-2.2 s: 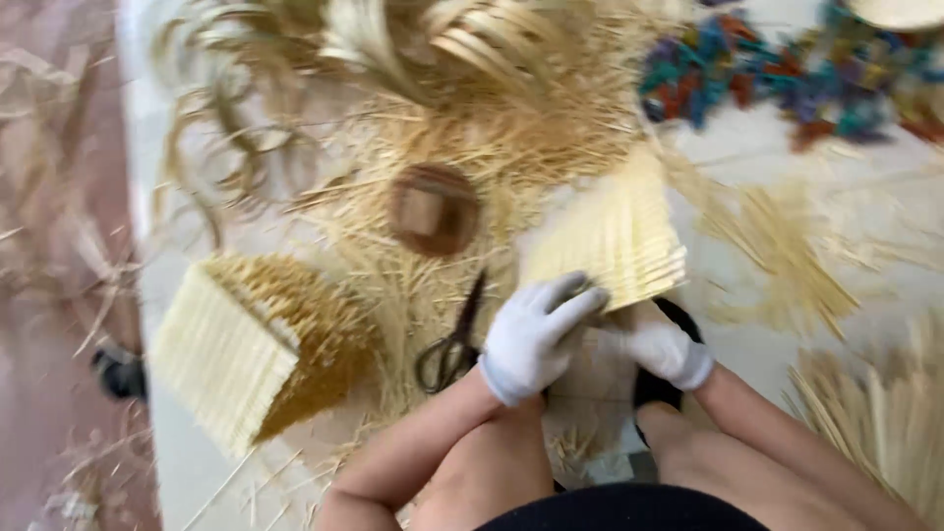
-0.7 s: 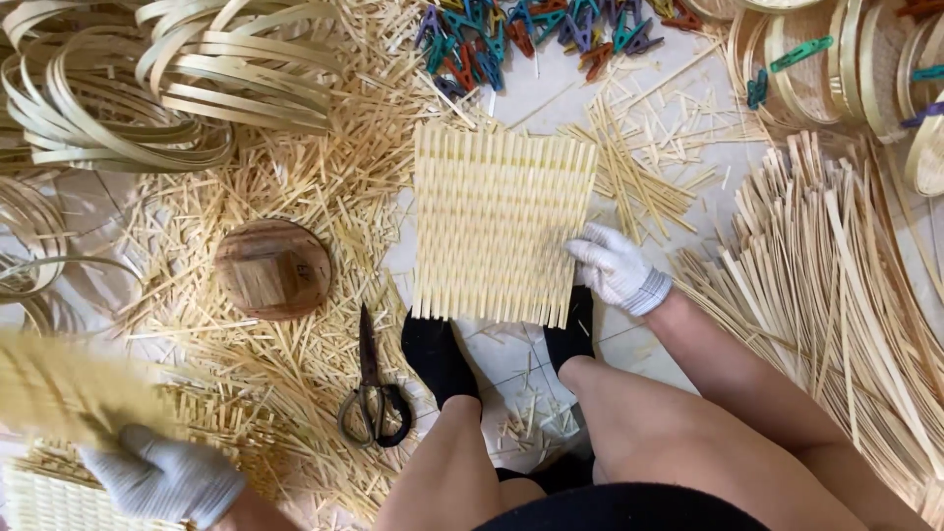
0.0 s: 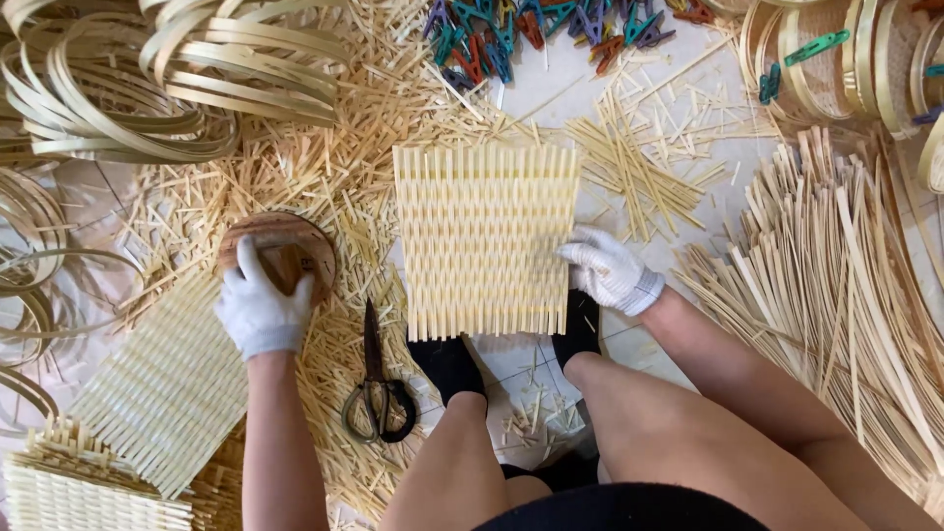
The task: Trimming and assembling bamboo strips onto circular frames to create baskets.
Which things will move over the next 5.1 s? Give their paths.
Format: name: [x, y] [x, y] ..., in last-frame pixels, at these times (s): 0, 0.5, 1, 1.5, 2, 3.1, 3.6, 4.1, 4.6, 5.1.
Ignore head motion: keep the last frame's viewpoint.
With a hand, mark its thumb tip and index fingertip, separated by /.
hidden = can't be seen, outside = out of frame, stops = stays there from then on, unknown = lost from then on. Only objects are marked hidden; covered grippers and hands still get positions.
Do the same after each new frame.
square woven bamboo mat: [487, 240] [473, 269] [472, 271] [471, 265] [473, 267] [476, 263] [474, 266] [474, 253] [465, 247] [465, 246]
round wooden mold with block handle: [277, 261] [457, 280] [478, 269] [477, 260] [478, 261] [481, 258] [477, 261] [482, 259] hidden hidden
left hand: [310, 279]/[241, 239] [457, 297]/[433, 248] [492, 293]/[478, 235] [493, 285]/[481, 229] [492, 285]/[481, 228] [489, 286]/[479, 228] [353, 290]/[349, 276] [349, 294]/[347, 280] [400, 286]/[399, 265] [472, 300]/[471, 267]
right hand: [565, 250]/[545, 237] [527, 251]/[524, 248] [524, 254]/[525, 249] [527, 249]/[522, 247] [527, 250]/[524, 249] [512, 230]/[496, 236] [502, 253]/[499, 252] [513, 261]/[505, 248] [509, 274]/[481, 282] [521, 267]/[486, 258]

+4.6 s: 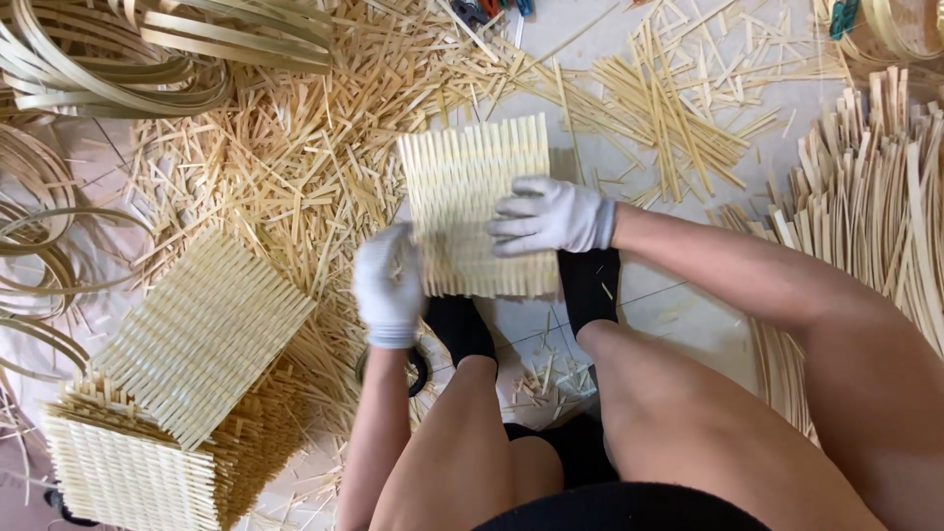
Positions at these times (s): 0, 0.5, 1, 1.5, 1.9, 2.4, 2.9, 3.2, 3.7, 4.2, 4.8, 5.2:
square woven bamboo mat: [479, 207] [479, 205] [481, 206] [485, 204] [481, 204] [488, 214] [485, 207] [484, 207] [489, 208] [471, 182] stops
left hand: [409, 248]/[408, 226] [485, 264]/[484, 228] [457, 242]/[402, 195] [461, 247]/[410, 200] [453, 240]/[438, 192] [461, 204]/[434, 159] [464, 201]/[439, 163] [461, 201]/[435, 161] [460, 197]/[427, 171] [454, 230]/[452, 194] [467, 270]/[465, 206] [467, 271]/[468, 212]
right hand: [526, 237]/[495, 244] [540, 229]/[502, 219] [532, 216]/[557, 140] [533, 218]/[554, 141] [528, 214]/[513, 149] [514, 222]/[493, 132] [513, 216]/[492, 139] [514, 216]/[497, 143] [514, 218]/[509, 140] [515, 202]/[505, 177] [531, 253]/[505, 192] [530, 251]/[504, 191]

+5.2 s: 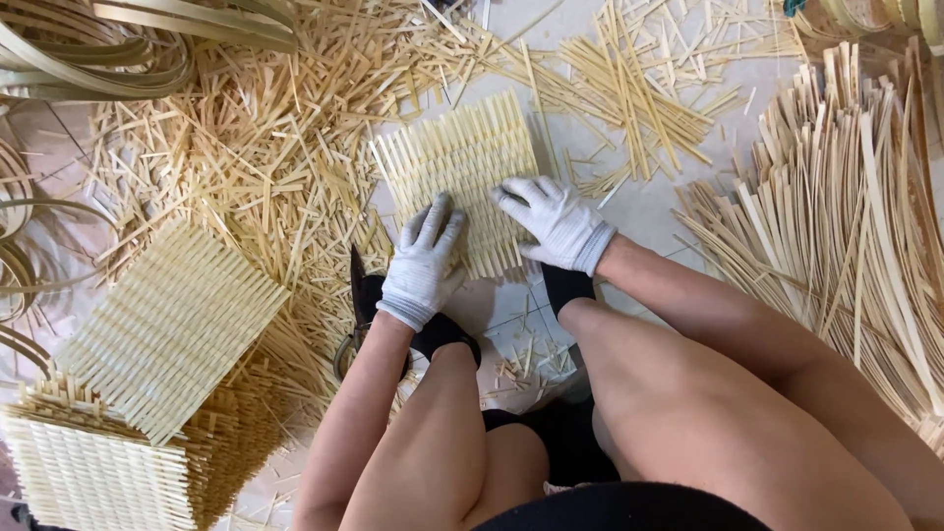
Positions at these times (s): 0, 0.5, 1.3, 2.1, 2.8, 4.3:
left hand: [460, 271]/[460, 212] [448, 265]/[461, 215] [396, 278]/[394, 282] [439, 261]/[443, 236] [493, 260]/[482, 208] [264, 159]/[268, 155]
right hand: [523, 249]/[495, 190] [498, 260]/[475, 180] [497, 265]/[455, 168] [497, 268]/[446, 175] [501, 256]/[493, 186] [488, 242]/[450, 184]

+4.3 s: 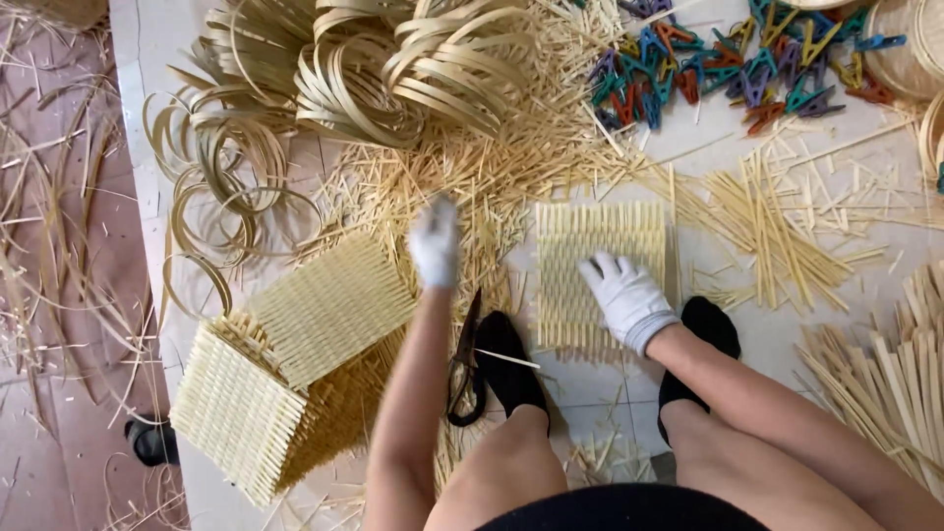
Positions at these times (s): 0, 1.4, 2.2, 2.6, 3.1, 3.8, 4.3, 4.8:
bunch of thin bamboo hoops: [361, 81] [364, 186] [381, 185] stops
single thin bamboo hoop: hidden hidden hidden [545, 309] [593, 283] [595, 283] [601, 282] [602, 290]
left hand: [452, 211]/[453, 210] [362, 224]/[340, 223] [398, 227]/[396, 229] [462, 303]/[469, 314] [547, 296]/[534, 265] [545, 284]/[538, 262] [551, 281]/[543, 260] [549, 291]/[544, 264]
right hand: [603, 321]/[583, 263] [602, 334]/[583, 270] [606, 330]/[583, 271] [611, 302]/[587, 270] [649, 272]/[651, 256] [640, 271]/[645, 256] [649, 268]/[653, 253] [645, 276]/[647, 259]

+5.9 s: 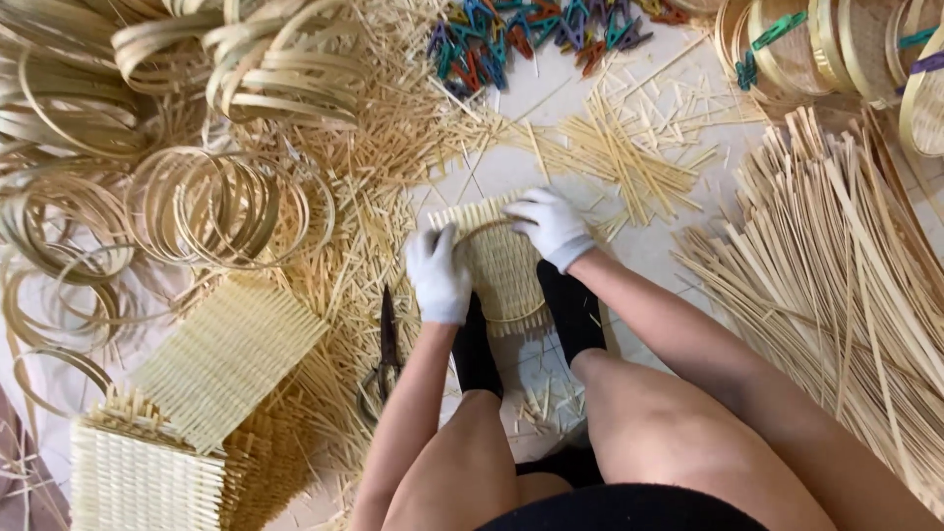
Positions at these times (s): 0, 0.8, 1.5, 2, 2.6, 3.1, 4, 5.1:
square woven bamboo mat: [496, 263] [505, 266] [507, 266] [504, 279] [504, 253] [519, 270] [510, 275] [507, 243]
single thin bamboo hoop: [499, 268] [505, 268] [508, 262] [505, 273] [511, 253] [521, 274] [510, 272] [507, 243]
left hand: [461, 249]/[456, 231] [474, 233]/[475, 224] [469, 220]/[468, 222] [530, 319]/[529, 314] [470, 270]/[470, 272] [486, 242]/[469, 228] [476, 230]/[479, 226] [452, 262]/[442, 244]
right hand: [514, 227]/[510, 212] [496, 223]/[503, 208] [489, 200]/[503, 210] [461, 235]/[470, 225] [511, 192]/[515, 204] [525, 222]/[514, 212] [483, 216]/[489, 219] [507, 192]/[512, 206]

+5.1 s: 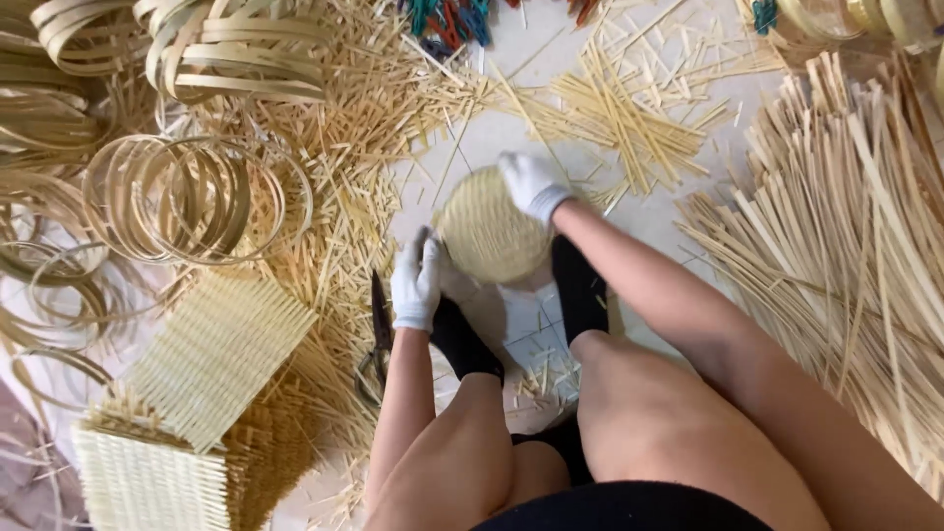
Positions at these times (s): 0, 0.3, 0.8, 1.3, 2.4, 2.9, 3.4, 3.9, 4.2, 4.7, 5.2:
square woven bamboo mat: [496, 224] [463, 227] [468, 238] [476, 270] [447, 152] [449, 145] [467, 218] [480, 241] [487, 237] [494, 235] [503, 236]
round wooden mold with block handle: hidden hidden [455, 227] [464, 247] [456, 151] [458, 144] [466, 215] [483, 218] [478, 220] [474, 231] [486, 228]
large black scissors: [379, 348] [379, 348] [379, 348] [379, 348] [379, 348] [386, 352] [385, 395] [352, 355] [394, 331] [427, 321] [442, 314]
single thin bamboo hoop: [496, 224] [464, 227] [471, 240] [478, 271] [447, 152] [449, 145] [467, 218] [483, 241] [491, 239] [499, 239] [507, 239]
left hand: [437, 248]/[427, 228] [411, 246]/[416, 225] [436, 258]/[425, 228] [461, 286]/[458, 277] [352, 361]/[350, 359] [402, 385]/[379, 378] [416, 420]/[417, 404] [412, 356]/[404, 368] [421, 344]/[411, 323] [454, 335]/[441, 319] [459, 335]/[450, 314]
right hand: [494, 168]/[501, 182] [510, 172]/[499, 162] [492, 226]/[475, 188] [496, 267]/[474, 241] [445, 217]/[445, 138] [449, 215]/[436, 138] [515, 257]/[492, 230] [517, 235]/[511, 223] [509, 245]/[493, 219] [505, 260]/[485, 203] [525, 245]/[500, 205]

